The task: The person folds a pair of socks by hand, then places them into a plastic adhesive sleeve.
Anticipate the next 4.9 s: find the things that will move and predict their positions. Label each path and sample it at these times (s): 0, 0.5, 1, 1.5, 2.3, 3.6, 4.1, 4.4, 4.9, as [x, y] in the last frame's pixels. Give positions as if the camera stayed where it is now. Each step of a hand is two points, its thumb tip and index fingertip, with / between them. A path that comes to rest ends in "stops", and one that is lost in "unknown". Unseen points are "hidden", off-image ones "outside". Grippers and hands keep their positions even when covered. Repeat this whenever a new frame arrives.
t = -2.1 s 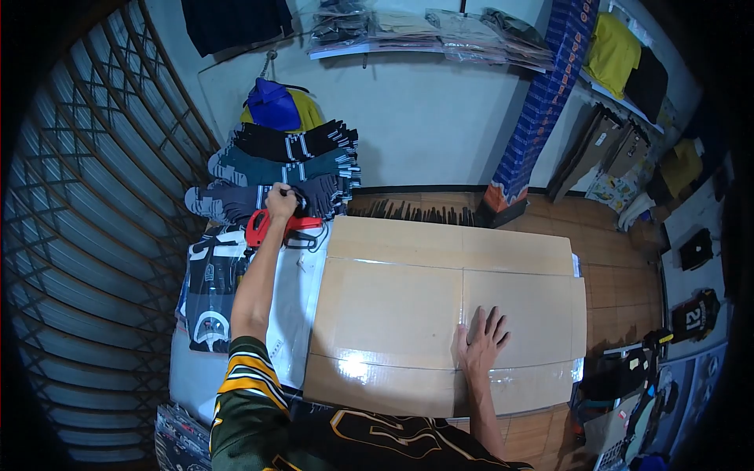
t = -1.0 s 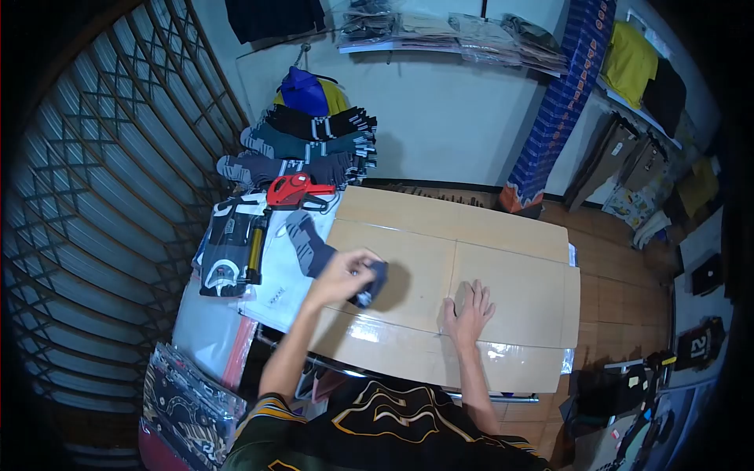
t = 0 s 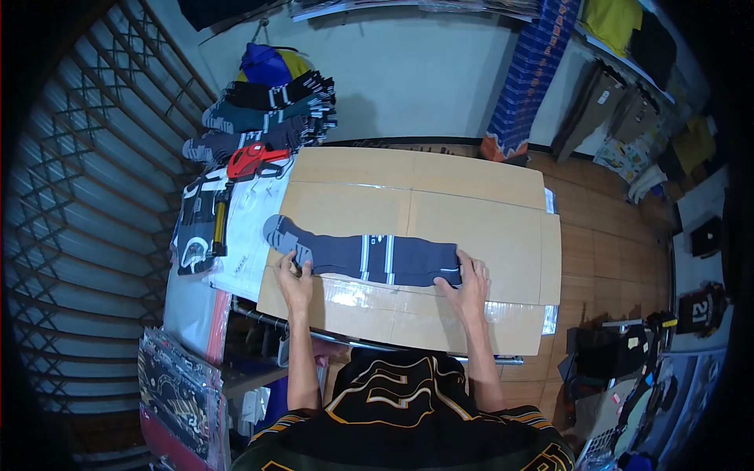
pair of long grey socks with white stripes: [359, 258] [392, 250] [389, 251] [392, 255] [392, 256] [396, 255] [394, 256] [396, 254] [389, 255]
left hand: [306, 262]/[291, 252] [347, 265]/[328, 254] [348, 264]/[329, 250] [337, 265]/[330, 257] [336, 269]/[330, 257] [406, 288]/[378, 251] [433, 267]/[434, 240] [435, 274]/[435, 238] [433, 276]/[433, 236]
right hand: [439, 283]/[460, 251] [475, 258]/[492, 243] [476, 244]/[489, 245] [487, 249]/[497, 253] [488, 252]/[497, 251] [477, 259]/[502, 251] [482, 257]/[500, 252] [484, 252]/[498, 247] [450, 242]/[467, 234]

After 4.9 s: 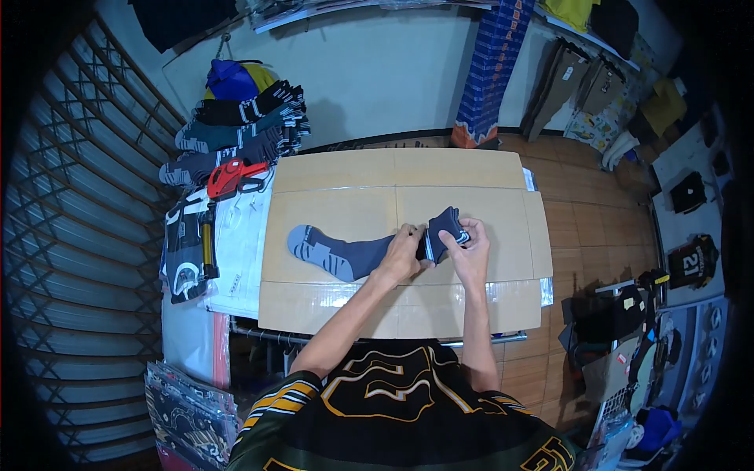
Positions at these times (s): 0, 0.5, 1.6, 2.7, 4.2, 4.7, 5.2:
pair of long grey socks with white stripes: [384, 252] [359, 258] [355, 256] [380, 256] [375, 267] stops
left hand: [429, 267]/[423, 228] [337, 275]/[327, 260] [324, 255]/[288, 242] [396, 262]/[390, 232] [329, 360]/[323, 355] [281, 436]/[279, 435] [262, 431]/[262, 439]
right hand: [443, 231]/[457, 221] [391, 257]/[406, 236] [383, 273]/[384, 235] [407, 271]/[413, 239] [394, 281]/[395, 258] [313, 405]/[301, 397] [333, 425]/[327, 418]

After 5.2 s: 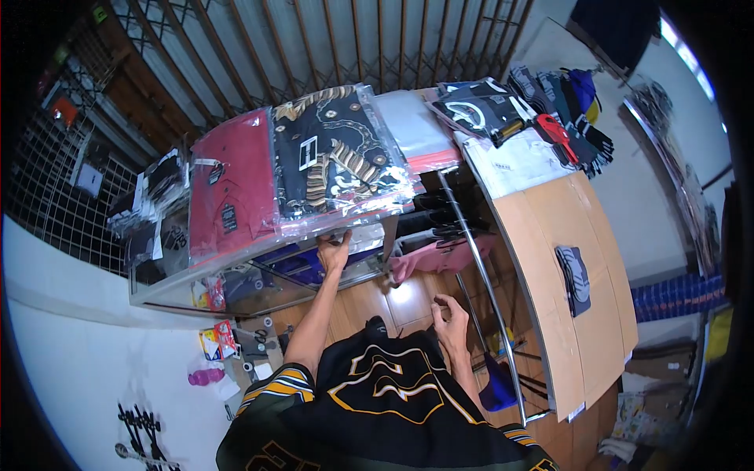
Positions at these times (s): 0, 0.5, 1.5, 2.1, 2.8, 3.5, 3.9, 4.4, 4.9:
pair of long grey socks with white stripes: [573, 279] [573, 279] [573, 279] [575, 273] [591, 312] [590, 315] [583, 317] [574, 316] [572, 315]
clear plastic adhesive sleeve with white header: [362, 238] [362, 238] [463, 266] [553, 229] [587, 252] [584, 251] [583, 249] [587, 248] [588, 244]
left hand: [350, 233]/[329, 235] [346, 249]/[343, 246] [412, 258]/[402, 247] [525, 214]/[523, 210] [564, 287]/[570, 284] [566, 295]/[570, 281] [566, 291]/[570, 281] [568, 287]/[569, 283] [567, 282]/[571, 276]
right hand: [435, 306]/[439, 296] [420, 299]/[425, 290] [503, 288]/[500, 282] [570, 289]/[585, 272] [582, 326]/[600, 317] [585, 315]/[604, 306] [579, 326]/[595, 309] [569, 326]/[582, 307] [566, 317]/[583, 303]

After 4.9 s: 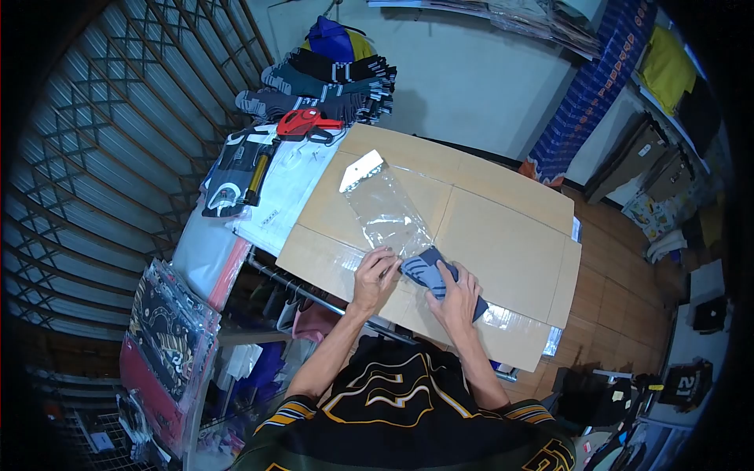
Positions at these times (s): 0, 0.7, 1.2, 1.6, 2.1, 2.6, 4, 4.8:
pair of long grey socks with white stripes: [442, 281] [424, 269] [417, 266] [406, 254] [403, 251] [400, 251] [381, 223] [374, 214]
clear plastic adhesive sleeve with white header: [386, 208] [377, 212] stops
left hand: [398, 264]/[395, 258] [394, 265]/[390, 254] [392, 275]/[374, 251] [391, 275]/[375, 251] [390, 274]/[375, 251] [391, 274]/[374, 251] [379, 275]/[370, 247] [380, 273]/[364, 246]
right hand: [431, 294]/[440, 263] [408, 281]/[427, 248] [420, 292]/[434, 274] [400, 278]/[414, 253] [397, 277]/[413, 249] [410, 290]/[419, 268] [390, 269]/[388, 243] [394, 278]/[390, 251]

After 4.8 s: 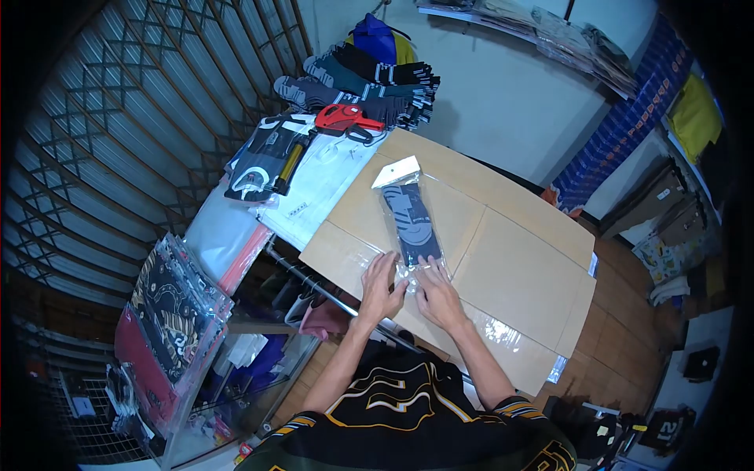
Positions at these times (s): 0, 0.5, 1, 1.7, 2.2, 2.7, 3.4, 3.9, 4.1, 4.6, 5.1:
pair of long grey socks with white stripes: [411, 224] [412, 223] [415, 226] [419, 230] [419, 233] [423, 235] [445, 274] [441, 272] stops
clear plastic adhesive sleeve with white header: [409, 218] [410, 216] [415, 221] [418, 222] [419, 225] [423, 226] [442, 277] stops
left hand: [407, 283]/[395, 253] [401, 268]/[388, 249] [389, 270]/[395, 264] [398, 266]/[393, 271] [395, 265]/[393, 263] [405, 276]/[407, 261] [422, 239]/[414, 224] [422, 238]/[419, 235] [420, 237]/[420, 235] [400, 229]/[396, 223] [401, 229]/[396, 224]
right hand: [420, 289]/[419, 262] [442, 256]/[450, 256] [448, 261]/[444, 259] [442, 262]/[445, 268] [444, 256]/[447, 269] [445, 259]/[452, 261] [454, 238]/[465, 224] [431, 259]/[453, 237] [416, 268]/[433, 245] stops

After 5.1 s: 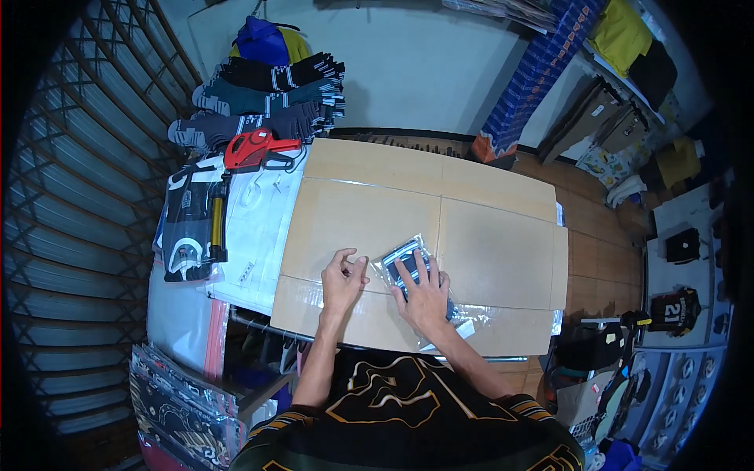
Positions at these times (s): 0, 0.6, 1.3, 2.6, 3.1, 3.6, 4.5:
pair of long grey socks with white stripes: [418, 284] [419, 287] [419, 286] outside outside outside outside
clear plastic adhesive sleeve with white header: [422, 291] [423, 293] [425, 296] outside outside outside outside
left hand: [363, 258]/[355, 252] [379, 251]/[381, 244] [394, 266]/[387, 264] outside outside outside outside
right hand: [395, 290]/[400, 263] [396, 290]/[399, 264] [405, 298]/[428, 259] outside outside outside outside

